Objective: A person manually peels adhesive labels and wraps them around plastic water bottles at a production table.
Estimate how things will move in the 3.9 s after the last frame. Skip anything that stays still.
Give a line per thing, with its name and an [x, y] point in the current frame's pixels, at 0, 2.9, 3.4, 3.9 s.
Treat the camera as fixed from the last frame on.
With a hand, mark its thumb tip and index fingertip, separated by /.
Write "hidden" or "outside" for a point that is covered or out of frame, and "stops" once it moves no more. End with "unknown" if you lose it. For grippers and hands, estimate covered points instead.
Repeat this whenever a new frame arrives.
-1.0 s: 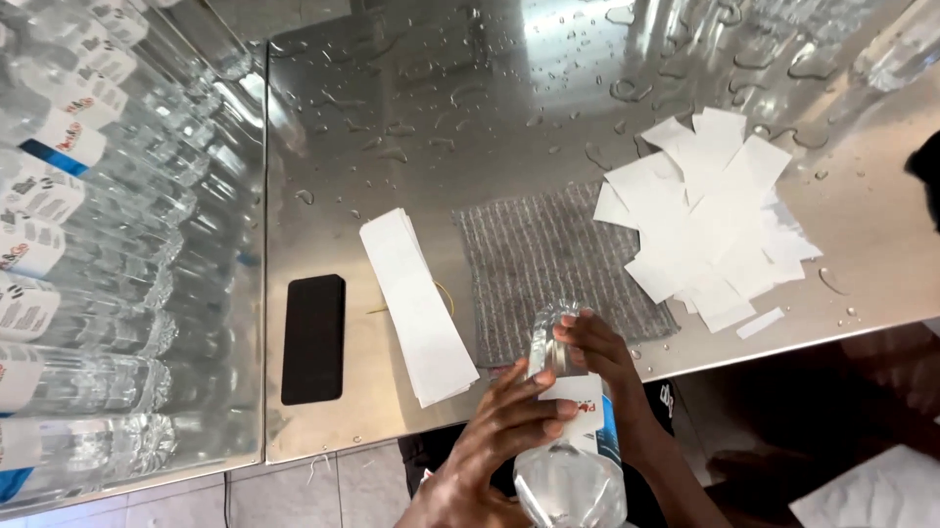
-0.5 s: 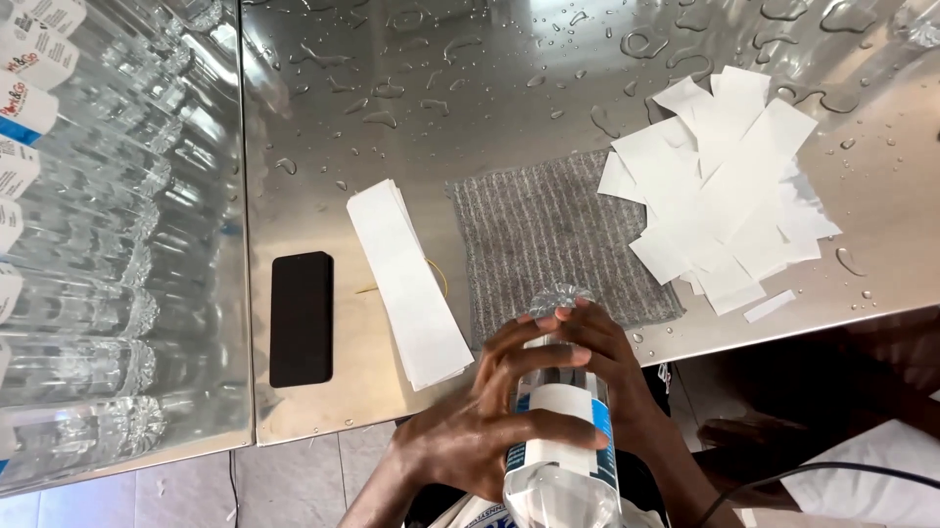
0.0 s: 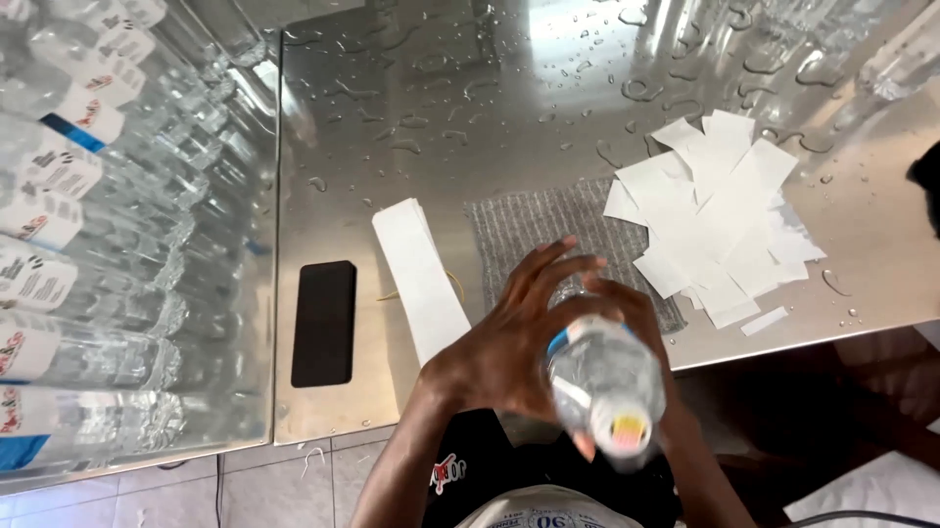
clear unlabeled water bottle: [903, 59] outside [690, 137] [541, 264]
right hand: [557, 333]/[564, 310] [890, 18]/outside [678, 167]/[696, 110] [530, 266]/[558, 252]

